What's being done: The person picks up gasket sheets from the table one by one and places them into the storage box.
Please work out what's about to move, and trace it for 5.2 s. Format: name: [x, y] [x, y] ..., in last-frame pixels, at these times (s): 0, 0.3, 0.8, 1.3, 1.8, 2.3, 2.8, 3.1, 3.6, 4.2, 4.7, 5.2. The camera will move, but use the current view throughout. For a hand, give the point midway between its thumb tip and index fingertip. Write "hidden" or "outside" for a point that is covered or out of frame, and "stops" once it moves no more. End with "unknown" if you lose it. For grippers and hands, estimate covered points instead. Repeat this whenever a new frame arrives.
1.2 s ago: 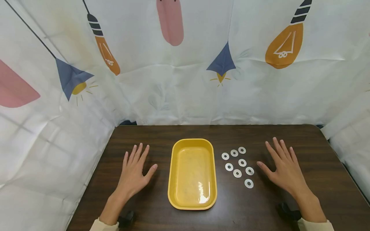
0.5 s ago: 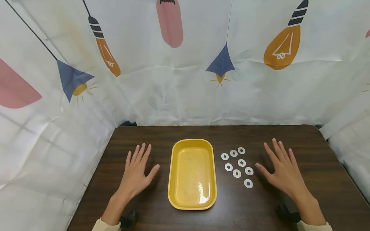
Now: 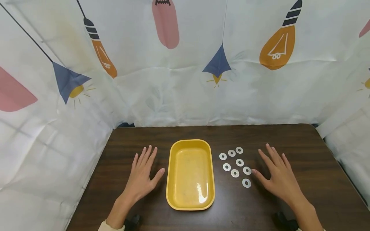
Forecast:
left hand: [153, 160] [158, 163] [166, 170] [168, 174] [170, 177] stops
right hand: [252, 163] [244, 171] [243, 183] [243, 186] [244, 187] [243, 186] [245, 188] [245, 188] [244, 188] [243, 188] [242, 187] [237, 184]

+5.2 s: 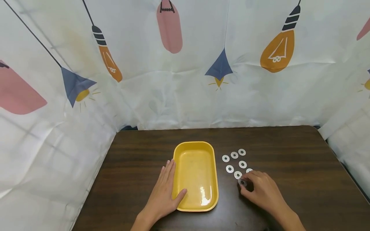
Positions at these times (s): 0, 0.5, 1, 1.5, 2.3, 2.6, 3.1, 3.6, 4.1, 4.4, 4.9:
silver metal washer: [242, 182] [236, 175] [232, 168] [222, 163] [211, 161] [206, 161] [202, 157] [199, 154] [200, 181] stops
right hand: [238, 186] [232, 178] [227, 170] [218, 166] [205, 164] [200, 164] [196, 160] [193, 158] [193, 155] [204, 151] [219, 156]

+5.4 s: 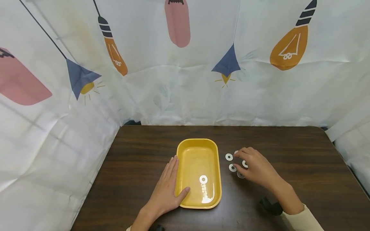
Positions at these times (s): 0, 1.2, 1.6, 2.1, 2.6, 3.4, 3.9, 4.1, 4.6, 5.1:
right hand: [230, 164] [236, 177] [237, 177] [237, 176] [238, 177] [238, 178] stops

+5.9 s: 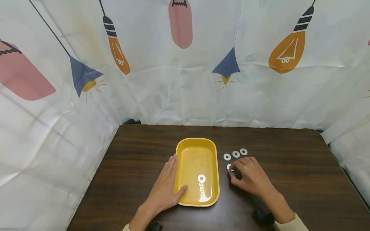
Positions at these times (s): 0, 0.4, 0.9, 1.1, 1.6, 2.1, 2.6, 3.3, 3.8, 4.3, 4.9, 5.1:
silver metal washer: [232, 171] [228, 168] [223, 163] [221, 162] [215, 160] [211, 158] [207, 157] [202, 155] [197, 153] stops
right hand: [228, 173] [224, 170] [219, 166] [216, 165] [210, 164] [207, 162] [202, 159] [197, 157] [194, 152] [203, 155] [210, 158] [216, 159]

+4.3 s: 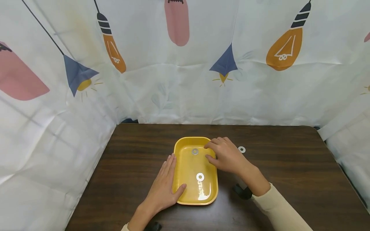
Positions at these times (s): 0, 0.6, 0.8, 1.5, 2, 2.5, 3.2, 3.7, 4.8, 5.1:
right hand: [201, 154] [209, 156] [214, 157] [237, 163] [243, 170] stops

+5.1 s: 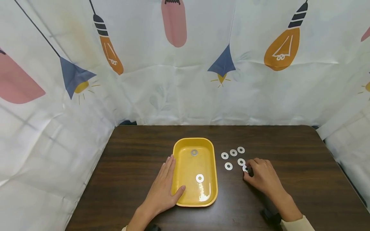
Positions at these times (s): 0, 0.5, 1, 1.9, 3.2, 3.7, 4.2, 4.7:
silver metal washer: [246, 169] [245, 167] [243, 166] [239, 165] [218, 160] [210, 157] [204, 157] [200, 157]
right hand: [243, 171] [242, 170] [240, 168] [236, 167] [215, 162] [205, 159] [199, 159] [196, 160]

